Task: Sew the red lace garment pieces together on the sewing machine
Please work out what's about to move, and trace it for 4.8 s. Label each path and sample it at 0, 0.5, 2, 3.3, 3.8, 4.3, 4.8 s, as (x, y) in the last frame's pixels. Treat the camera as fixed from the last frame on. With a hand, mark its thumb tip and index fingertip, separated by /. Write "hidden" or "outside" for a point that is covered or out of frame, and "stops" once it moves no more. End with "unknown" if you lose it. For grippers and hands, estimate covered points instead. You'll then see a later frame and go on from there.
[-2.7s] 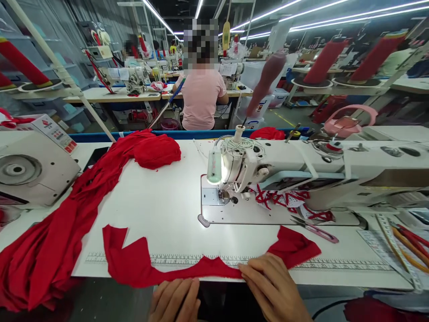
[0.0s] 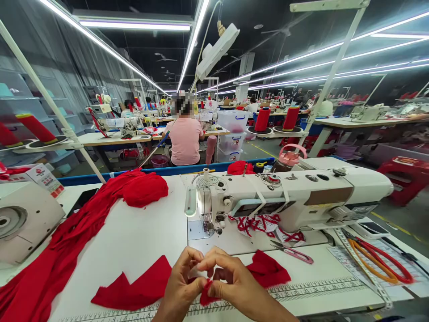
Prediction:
long red fabric band piece: (208, 291) (188, 291) (162, 297) (184, 290) (188, 285) (207, 280) (207, 282)
pink thread snips: (294, 253) (294, 253) (294, 253) (294, 253) (294, 253) (286, 248) (237, 264)
left hand: (205, 276)/(201, 266) (189, 281)/(190, 282) (146, 285)/(146, 293) outside (178, 274)/(179, 284) (195, 258)/(193, 269) (203, 260)/(201, 272)
right hand: (200, 287)/(201, 277) (192, 280)/(195, 283) (164, 307)/(171, 311) (206, 296)/(191, 297) (199, 283)/(194, 288) (288, 246)/(280, 242) (242, 264)/(245, 277)

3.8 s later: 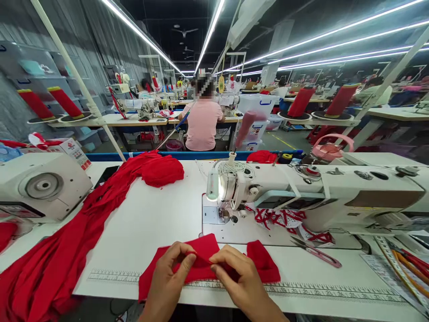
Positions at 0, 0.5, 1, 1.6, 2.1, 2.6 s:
long red fabric band piece: (204, 264) (223, 262) (224, 265) (220, 262) (217, 257) (197, 255)
pink thread snips: (317, 253) (312, 245) (256, 253) (232, 255) (289, 239) (304, 249)
left hand: (195, 252)/(196, 261) (212, 241)/(209, 250) (221, 244)/(217, 254) (223, 249)/(221, 259) (196, 242)/(192, 246) (173, 247)/(172, 228)
right hand: (215, 264)/(211, 268) (315, 245)/(304, 239) (261, 254)/(262, 266) (230, 249)/(242, 270) (289, 239)/(292, 241) (266, 263)/(252, 263)

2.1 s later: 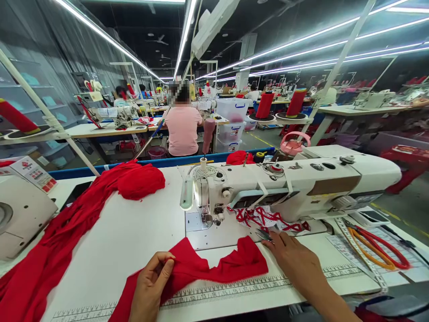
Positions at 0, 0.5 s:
long red fabric band piece: (198, 268) (179, 270)
pink thread snips: (266, 235) (278, 243)
left hand: (175, 257)/(173, 261) (153, 266)/(152, 245)
right hand: (266, 235)/(270, 236) (247, 264)/(234, 266)

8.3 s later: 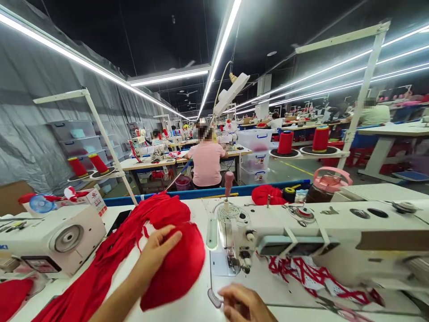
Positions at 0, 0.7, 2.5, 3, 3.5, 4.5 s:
rounded red fabric cup piece: (176, 264) outside outside outside outside outside
left hand: (182, 228)/(180, 232) outside outside outside outside outside

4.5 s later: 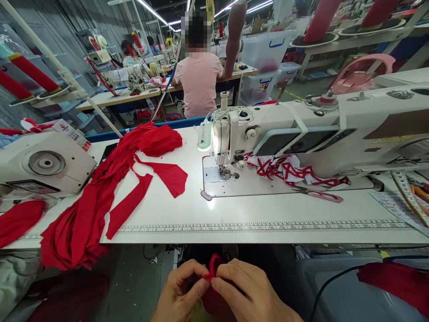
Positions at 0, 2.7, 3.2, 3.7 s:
pink thread snips: (320, 194) (320, 194) (320, 194) (283, 202)
rounded red fabric cup piece: (216, 288) hidden hidden (238, 225)

